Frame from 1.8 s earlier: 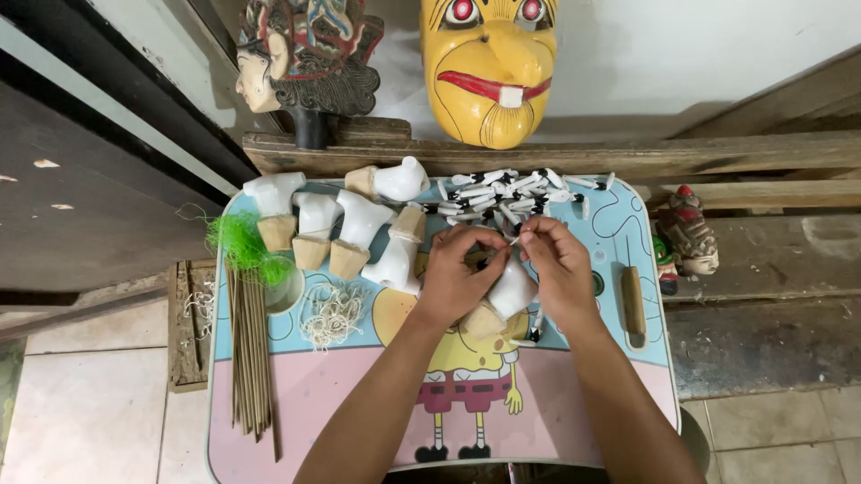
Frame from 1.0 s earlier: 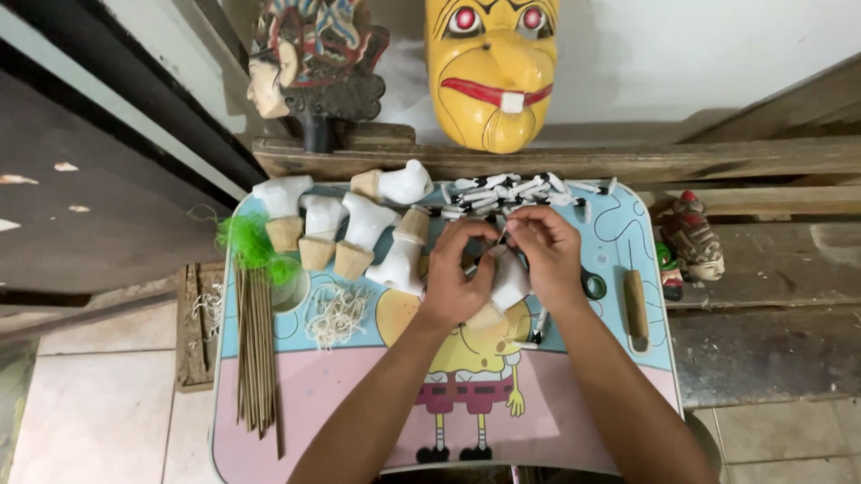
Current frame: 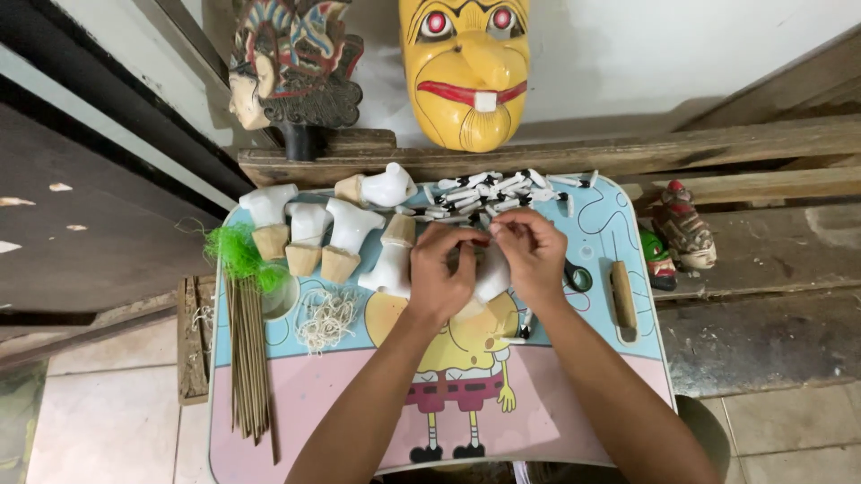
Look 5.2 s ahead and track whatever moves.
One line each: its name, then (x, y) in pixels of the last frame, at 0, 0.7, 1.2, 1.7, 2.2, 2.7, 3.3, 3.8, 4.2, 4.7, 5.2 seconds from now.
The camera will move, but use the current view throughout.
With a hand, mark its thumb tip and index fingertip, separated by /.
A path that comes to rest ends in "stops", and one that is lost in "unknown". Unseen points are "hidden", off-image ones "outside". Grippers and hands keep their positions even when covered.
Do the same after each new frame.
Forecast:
left hand: (468, 244)/(487, 241) (478, 232)/(475, 233) (469, 236)/(472, 231) (470, 233)/(479, 232) (477, 230)/(480, 225) (479, 229)/(482, 225) (478, 229)/(486, 224) (477, 229)/(484, 227) stops
right hand: (492, 227)/(494, 221) (481, 243)/(476, 245) (484, 245)/(481, 246) (485, 238)/(484, 234) (485, 237)/(485, 237) (492, 230)/(493, 224) (489, 229)/(490, 222) stops

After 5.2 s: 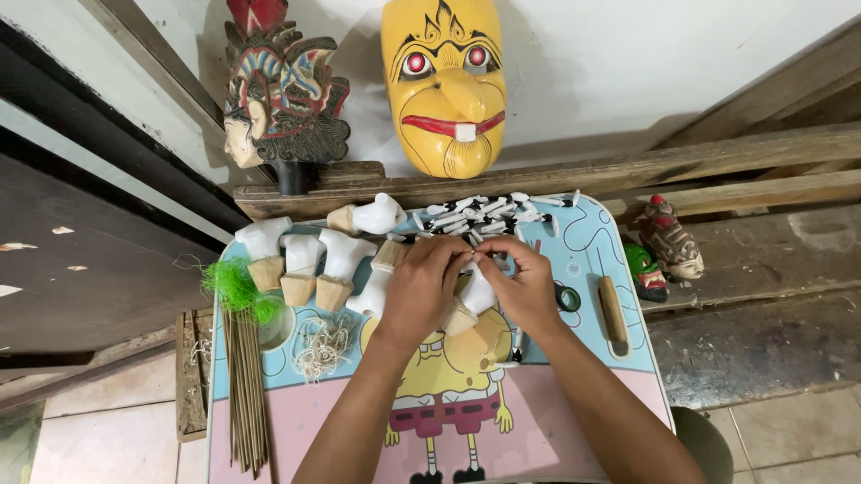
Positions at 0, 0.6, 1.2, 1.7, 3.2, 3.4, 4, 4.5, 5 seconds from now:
right hand: (478, 257)/(474, 248) (480, 251)/(475, 246) (478, 254)/(475, 245) (480, 254)/(473, 248) (482, 259)/(483, 244) (484, 257)/(481, 246) (479, 260)/(478, 247) (478, 256)/(482, 246) (492, 249)/(488, 239)

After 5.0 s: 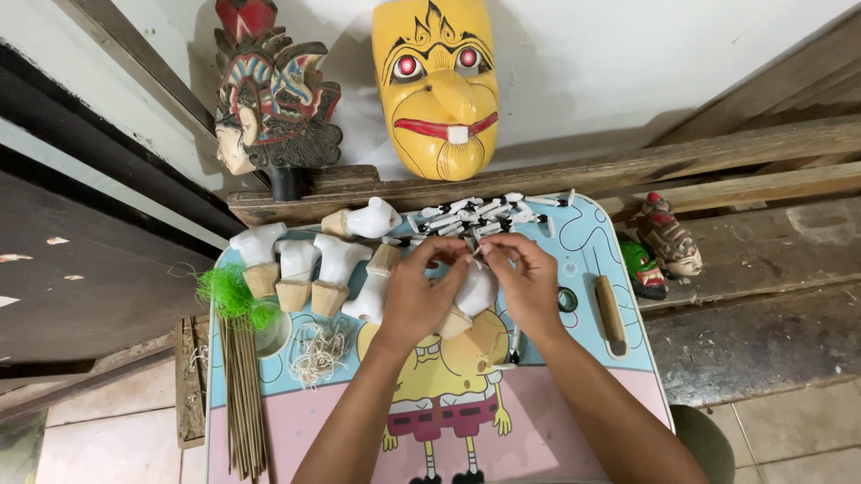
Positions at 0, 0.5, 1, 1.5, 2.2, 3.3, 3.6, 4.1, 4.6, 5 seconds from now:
left hand: (469, 262)/(467, 247) (463, 256)/(472, 267) (466, 262)/(460, 261) (461, 265)/(463, 263) (458, 262)/(461, 257) (469, 262)/(472, 259) (474, 264)/(477, 261) (466, 259)/(469, 257) (469, 259)/(465, 258) (462, 255)/(457, 244)
right hand: (485, 251)/(482, 241) (465, 276)/(462, 274) (465, 279)/(463, 285) (466, 282)/(464, 289) (471, 267)/(471, 267) (479, 258)/(483, 248) (484, 256)/(478, 252) (476, 262)/(471, 251) (479, 257)/(474, 249) (474, 254)/(468, 248)

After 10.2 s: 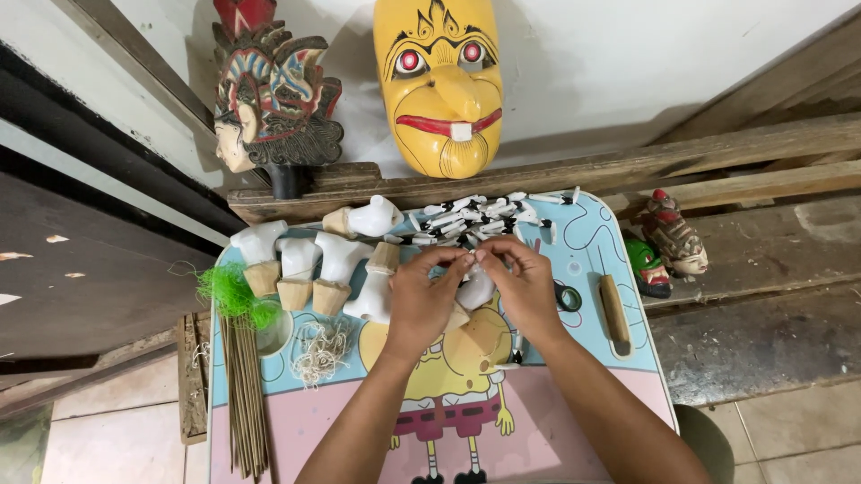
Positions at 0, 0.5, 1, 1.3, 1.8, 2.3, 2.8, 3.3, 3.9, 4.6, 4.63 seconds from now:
left hand: (470, 254)/(473, 250) (469, 254)/(470, 250) (477, 263)/(481, 256) (467, 260)/(467, 255) (469, 253)/(468, 247) (481, 262)/(470, 237) (482, 277)/(488, 277) (468, 259)/(473, 271) (471, 261)/(471, 256) (474, 267)/(475, 263) (475, 266)/(475, 262)
right hand: (481, 254)/(476, 249) (482, 254)/(479, 246) (522, 234)/(511, 214) (474, 264)/(470, 244) (473, 267)/(470, 253) (484, 265)/(481, 256) (491, 260)/(492, 251) (475, 282)/(474, 286) (481, 265)/(481, 262) (482, 261)/(480, 252) (481, 261)/(480, 249)

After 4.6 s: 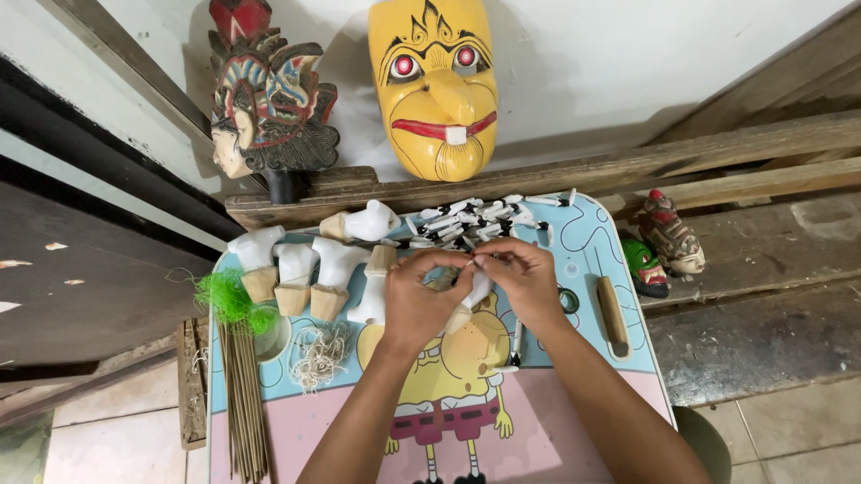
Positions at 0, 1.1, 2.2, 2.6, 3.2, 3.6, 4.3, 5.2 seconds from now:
right hand: (477, 262)/(477, 250) (476, 259)/(481, 242) (479, 264)/(487, 227) (481, 263)/(492, 228) (478, 262)/(503, 241) (478, 260)/(511, 242) (478, 259)/(475, 259) (486, 266)/(484, 265)

